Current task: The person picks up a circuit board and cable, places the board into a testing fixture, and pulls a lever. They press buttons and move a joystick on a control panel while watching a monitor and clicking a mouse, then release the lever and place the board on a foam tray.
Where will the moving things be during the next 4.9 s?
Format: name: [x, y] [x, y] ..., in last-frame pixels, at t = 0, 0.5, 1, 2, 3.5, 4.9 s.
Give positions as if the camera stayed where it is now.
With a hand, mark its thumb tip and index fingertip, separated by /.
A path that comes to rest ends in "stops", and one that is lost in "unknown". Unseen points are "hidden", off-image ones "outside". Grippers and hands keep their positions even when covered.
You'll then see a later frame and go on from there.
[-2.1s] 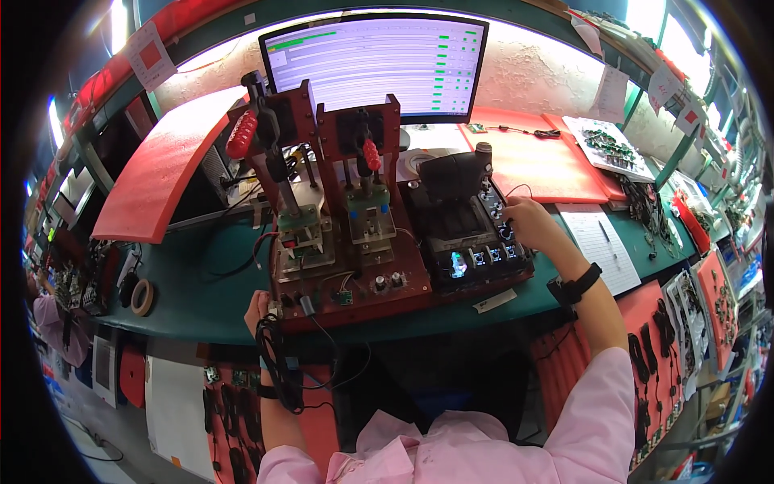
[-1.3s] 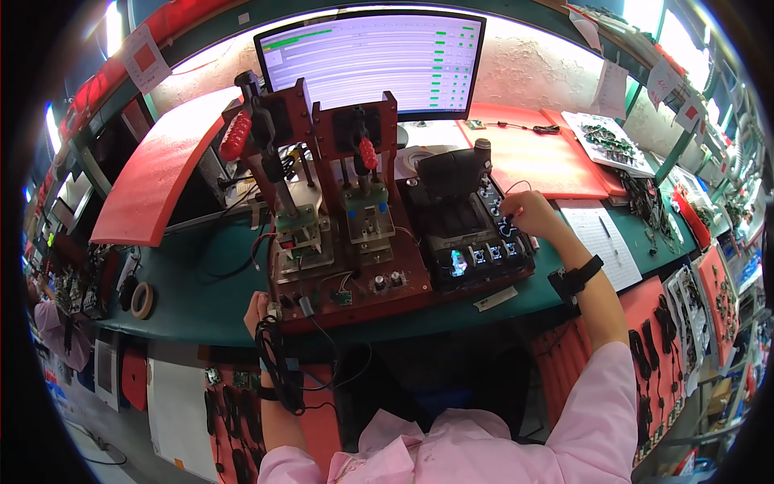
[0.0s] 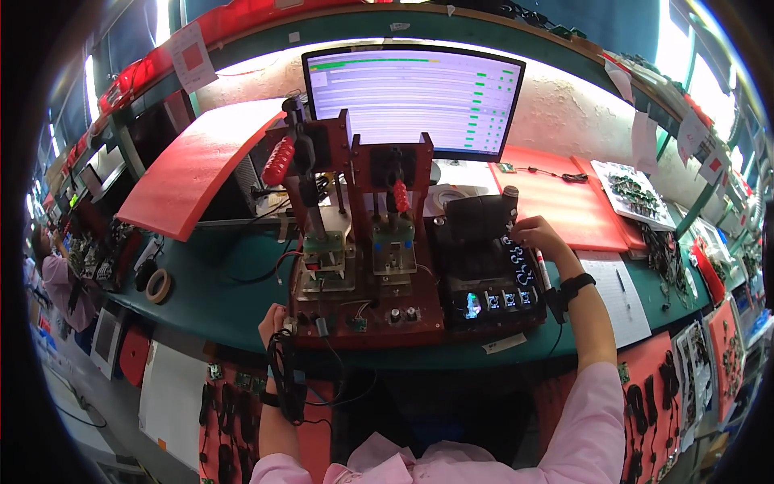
right hand: [513, 233]/[512, 233] [511, 205]/[510, 194] [476, 271]/[481, 229] [478, 277]/[489, 221] [443, 197]/[456, 202] [435, 203]/[450, 208]

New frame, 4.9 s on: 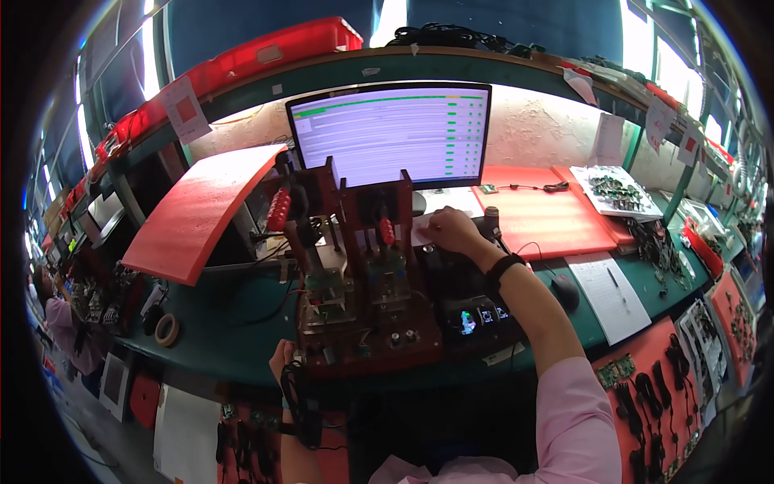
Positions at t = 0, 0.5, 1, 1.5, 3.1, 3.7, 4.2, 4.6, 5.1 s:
coiled black cable: [298, 399] [286, 398] [291, 398] [287, 400] stops
left hand: [284, 340]/[292, 349] [277, 339]/[281, 352] [280, 340]/[284, 353] [280, 341]/[286, 353] [276, 351]/[276, 338] [281, 348]/[281, 338] [280, 343]/[284, 343] [281, 343]/[286, 343] [278, 348]/[279, 346]
right hand: [420, 232]/[436, 234] [502, 269]/[504, 262] [557, 294]/[564, 273] stops

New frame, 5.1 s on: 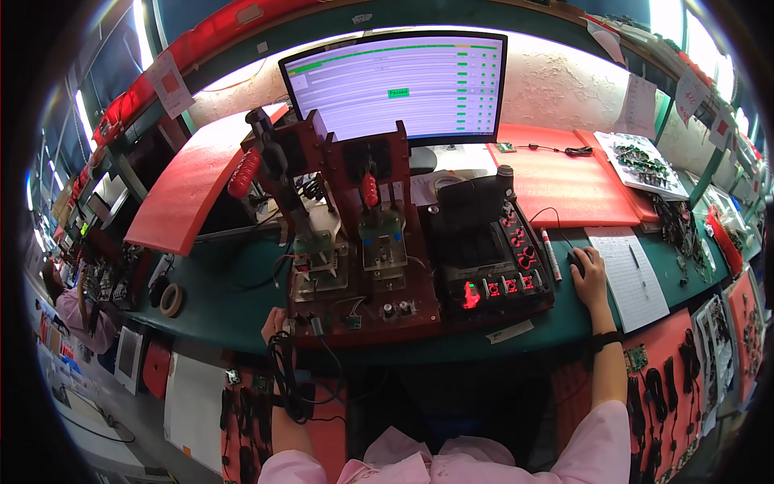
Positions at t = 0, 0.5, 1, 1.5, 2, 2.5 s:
coiled black cable: [285, 373] [283, 373] [286, 371] [289, 367] [296, 371] [300, 396]
red-handled fixture lever: [244, 173] [244, 173] [244, 173] [244, 173] [267, 160] [277, 52]
left hand: [278, 315]/[280, 313] [280, 321]/[275, 304] [278, 308]/[286, 319] [279, 308]/[287, 315] [276, 338]/[292, 345] [300, 381]/[307, 381]
right hand: [576, 267]/[579, 250] [576, 267]/[580, 249] [577, 267]/[581, 249] [581, 262]/[589, 242] [300, 219]/[265, 180] [235, 56]/[240, 47]

